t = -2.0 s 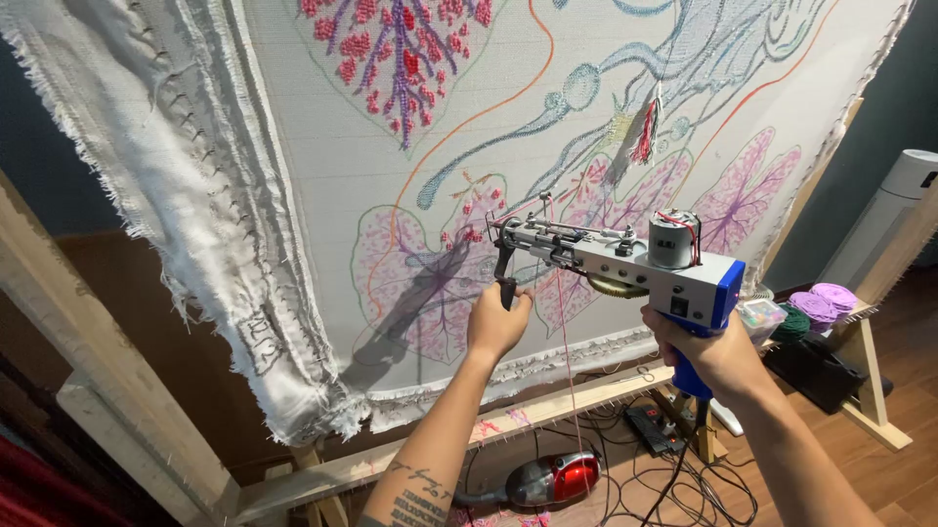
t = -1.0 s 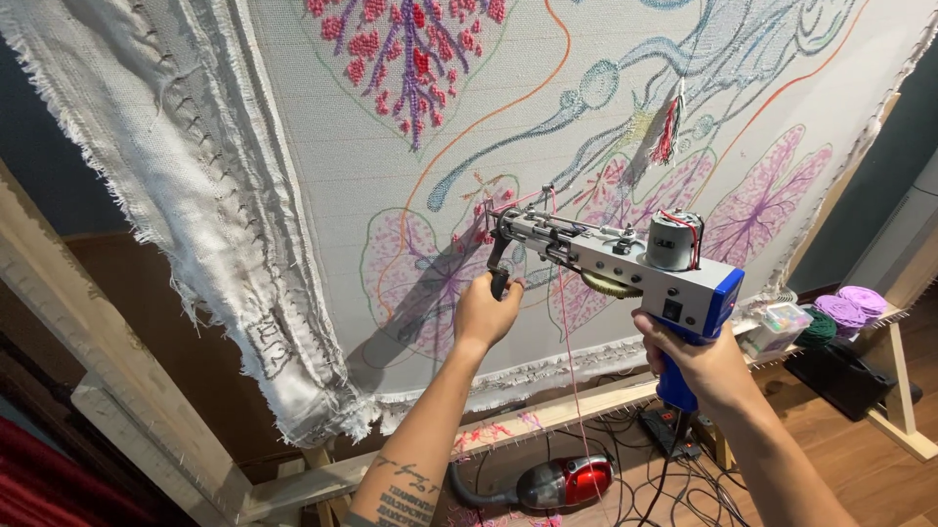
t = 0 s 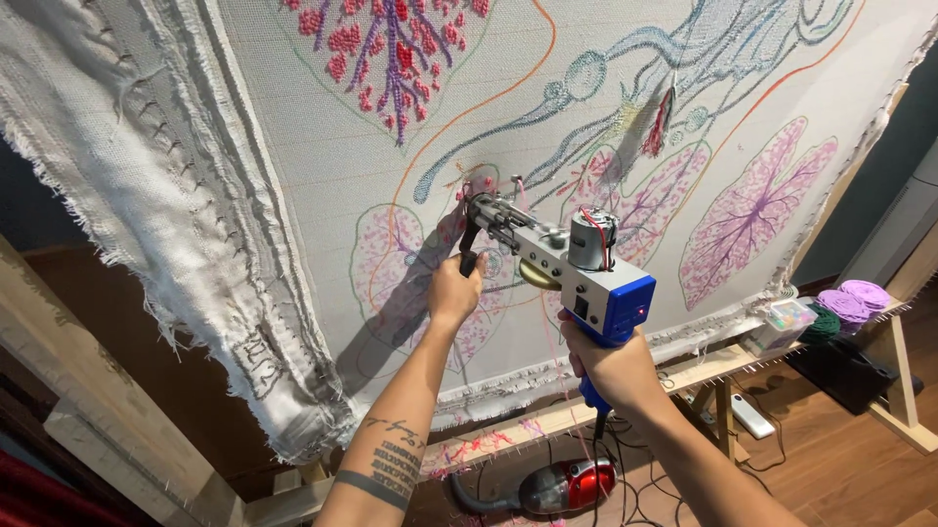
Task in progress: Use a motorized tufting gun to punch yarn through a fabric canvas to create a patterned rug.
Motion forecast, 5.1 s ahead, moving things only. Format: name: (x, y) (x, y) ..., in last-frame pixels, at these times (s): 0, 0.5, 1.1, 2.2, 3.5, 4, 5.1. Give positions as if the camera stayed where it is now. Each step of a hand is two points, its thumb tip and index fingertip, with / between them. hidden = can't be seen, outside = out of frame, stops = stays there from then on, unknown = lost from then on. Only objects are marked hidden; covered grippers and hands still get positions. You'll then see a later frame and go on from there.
blue and silver tufting gun: (569, 272) (579, 270) (653, 290) (674, 294) (637, 286) (581, 272) (629, 263)
left hand: (482, 259)/(479, 278) (495, 265)/(490, 278) (561, 287)/(568, 277) (567, 305)/(575, 298) (557, 286)/(556, 287) (529, 262)/(526, 263) (559, 264)/(558, 248)
right hand: (564, 327)/(562, 328) (578, 325)/(571, 323) (656, 360)/(654, 353) (689, 368)/(662, 340) (642, 363)/(632, 340) (579, 341)/(589, 371) (630, 326)/(623, 313)

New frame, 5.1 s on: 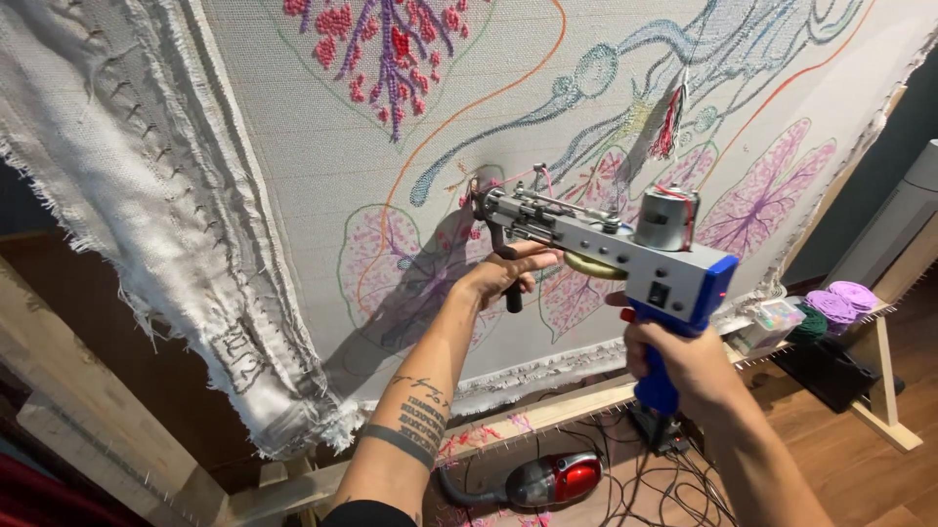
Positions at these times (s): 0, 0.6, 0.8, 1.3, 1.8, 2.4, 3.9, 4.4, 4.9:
blue and silver tufting gun: (630, 262) (701, 282) (711, 275) (730, 272) (703, 289) (714, 297) (705, 294) (698, 288) (691, 285)
left hand: (557, 261)/(556, 245) (574, 270)/(596, 271) (583, 264)/(600, 271) (591, 264)/(599, 272) (582, 304)/(588, 309) (581, 300)/(594, 302) (576, 300)/(588, 306) (569, 293)/(580, 303) (560, 294)/(570, 305)
right hand: (631, 326)/(624, 313) (719, 360)/(683, 324) (726, 364)/(689, 330) (737, 370)/(699, 326) (722, 377)/(684, 342) (730, 383)/(689, 351) (722, 378)/(686, 354) (717, 369)/(666, 329) (705, 367)/(657, 332)

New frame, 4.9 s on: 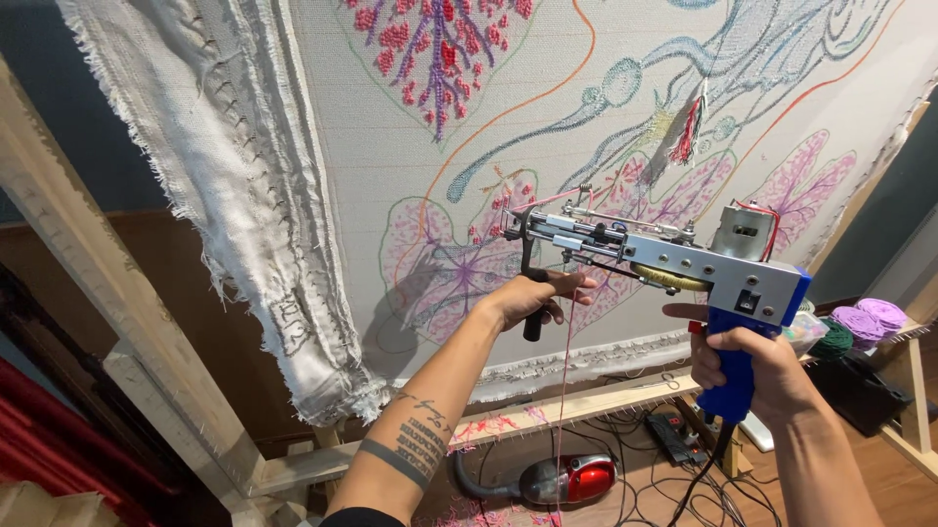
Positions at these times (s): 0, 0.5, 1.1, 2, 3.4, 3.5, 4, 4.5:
blue and silver tufting gun: (703, 271) (683, 270) (662, 260) (607, 246) (701, 268) (705, 269) (719, 287) (724, 307)
left hand: (583, 275)/(591, 290) (576, 265)/(581, 285) (566, 259)/(572, 279) (554, 239)/(550, 243) (595, 253)/(601, 256) (592, 251)/(598, 247) (497, 211)/(493, 199) (490, 187)/(489, 187)
right hand: (714, 343)/(671, 314) (693, 342)/(663, 313) (669, 331)/(644, 303) (607, 302)/(602, 288) (697, 340)/(674, 303) (699, 344)/(673, 303) (712, 365)/(689, 328) (717, 386)/(708, 364)

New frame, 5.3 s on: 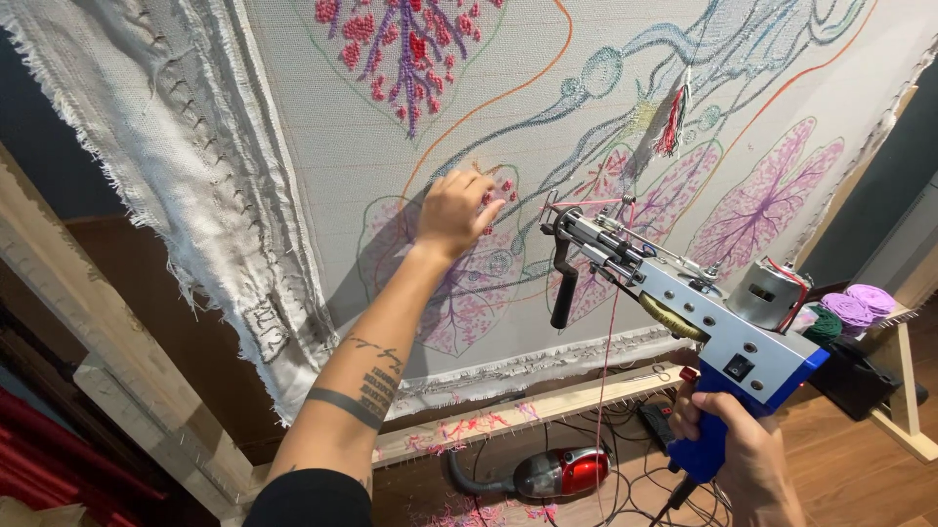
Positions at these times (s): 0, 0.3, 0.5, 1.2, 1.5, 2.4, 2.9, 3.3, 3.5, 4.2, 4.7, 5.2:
blue and silver tufting gun: (703, 318) (712, 321) (718, 322) (687, 334) (675, 344) (678, 352) (648, 300) (638, 286) (634, 283) (612, 275) (581, 275) (633, 292)
left hand: (499, 200)/(494, 185) (487, 190)/(487, 190) (491, 177)/(488, 178) (547, 304)/(551, 281) (565, 324)/(568, 329) (558, 350)/(553, 353) (552, 277)/(538, 298) (547, 280)/(534, 291) (544, 277)/(532, 285) (534, 273)/(523, 272) (514, 266)/(506, 270) (542, 279)/(528, 284)
right hand: (698, 398)/(686, 369) (707, 402)/(705, 385) (712, 403)/(700, 381) (695, 411)/(672, 372) (689, 425)/(659, 381) (689, 434)/(657, 391) (656, 378)/(648, 334) (648, 361)/(630, 328) (643, 357)/(624, 325) (610, 344)/(602, 325) (572, 331)/(570, 326) (626, 354)/(622, 337)

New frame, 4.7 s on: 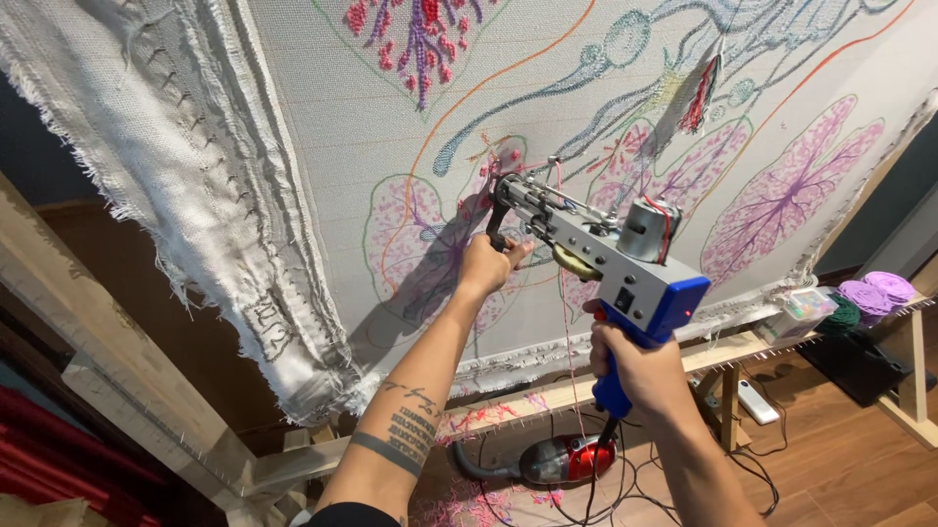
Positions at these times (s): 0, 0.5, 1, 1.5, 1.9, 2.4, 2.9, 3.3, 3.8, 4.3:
blue and silver tufting gun: (604, 263) (661, 284) (665, 288) (664, 286) (656, 280) (650, 273) (648, 276) (715, 302) (691, 288) (676, 276)
left hand: (529, 251)/(519, 254) (559, 266)/(544, 271) (559, 266)/(541, 281) (559, 266)/(542, 282) (554, 265)/(541, 273) (553, 262)/(538, 268) (551, 258)/(535, 273) (587, 269)/(560, 304) (562, 267)/(551, 294) (554, 260)/(542, 289)
right hand: (596, 327)/(593, 322) (654, 353)/(649, 334) (665, 356)/(648, 330) (665, 355)/(649, 330) (652, 353)/(644, 330) (644, 346)/(637, 327) (649, 347)/(647, 333) (715, 386)/(699, 343) (696, 375)/(679, 343) (681, 361)/(664, 330)

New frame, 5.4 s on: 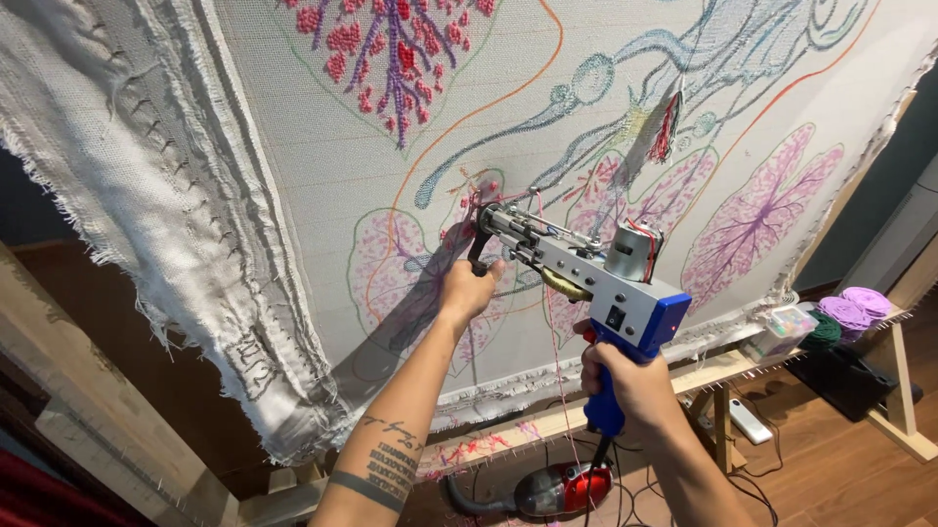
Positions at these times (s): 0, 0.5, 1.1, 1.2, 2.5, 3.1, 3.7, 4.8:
blue and silver tufting gun: (594, 283) (587, 275) (606, 276) (630, 287) (699, 322) (683, 333) (678, 336) (674, 358)
left hand: (499, 267)/(486, 282) (492, 262)/(486, 273) (514, 261)/(508, 287) (536, 268)/(536, 283) (527, 268)/(513, 289) (471, 225)/(469, 225) (517, 297)/(503, 301) (550, 369)/(547, 375)
right hand: (595, 351)/(582, 333) (585, 342)/(572, 325) (607, 350)/(592, 314) (630, 363)/(608, 329) (703, 404)/(681, 359) (695, 417)/(685, 388) (691, 420)/(672, 394) (705, 441)/(677, 397)

